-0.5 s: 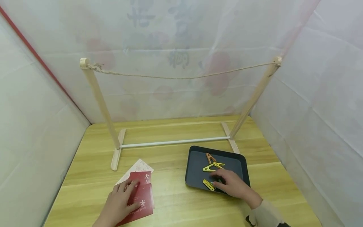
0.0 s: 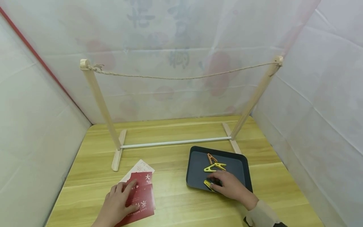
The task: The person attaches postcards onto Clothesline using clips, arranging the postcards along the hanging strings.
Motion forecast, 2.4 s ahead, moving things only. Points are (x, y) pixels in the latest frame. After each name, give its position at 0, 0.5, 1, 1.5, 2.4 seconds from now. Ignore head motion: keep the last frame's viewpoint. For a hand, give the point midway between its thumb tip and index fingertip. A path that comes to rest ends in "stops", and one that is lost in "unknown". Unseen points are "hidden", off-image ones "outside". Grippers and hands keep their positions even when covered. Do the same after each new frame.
red postcard reading 永怀善意: (140, 203) (140, 201) (140, 201) (139, 201) (135, 193)
yellow clothes clip: (209, 185) (209, 184) (210, 183) (211, 183) (211, 174)
right hand: (211, 185) (212, 186) (212, 187) (213, 186) (211, 177)

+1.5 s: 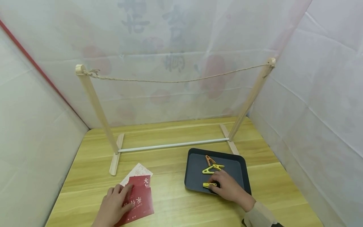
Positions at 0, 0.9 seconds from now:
red postcard reading 永怀善意: (137, 205) (132, 196)
yellow clothes clip: (209, 185) (209, 175)
right hand: (211, 188) (209, 178)

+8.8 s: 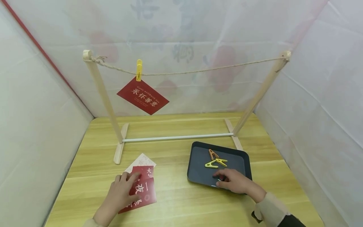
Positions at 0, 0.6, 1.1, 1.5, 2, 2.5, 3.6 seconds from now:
red postcard reading 一夜暴富: (140, 194) (139, 190) (139, 184) (145, 165) (154, 153) (161, 138) (165, 112)
light blue clothes clip: (220, 179) (216, 180) (217, 174) (214, 168) (211, 155) (205, 139) (181, 86)
left hand: (141, 189) (139, 188) (137, 180) (141, 161) (148, 149) (155, 138) (161, 112)
right hand: (218, 182) (221, 185) (217, 171) (215, 163) (213, 153) (209, 136) (182, 76)

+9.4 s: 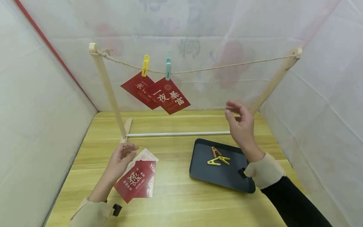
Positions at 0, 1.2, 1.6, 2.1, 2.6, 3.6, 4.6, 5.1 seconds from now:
red postcard reading 發: (133, 181) (133, 181) (138, 177) (138, 178) (138, 182) (132, 181) (135, 165) (142, 154)
yellow clothes clip: (224, 160) (224, 160) (225, 157) (225, 158) (226, 158) (225, 158) (227, 154) (231, 153)
left hand: (135, 150) (139, 175) (141, 175) (141, 175) (139, 175) (132, 169) (133, 156) (139, 147)
right hand: (231, 106) (229, 159) (229, 160) (230, 164) (230, 166) (231, 162) (231, 154) (234, 151)

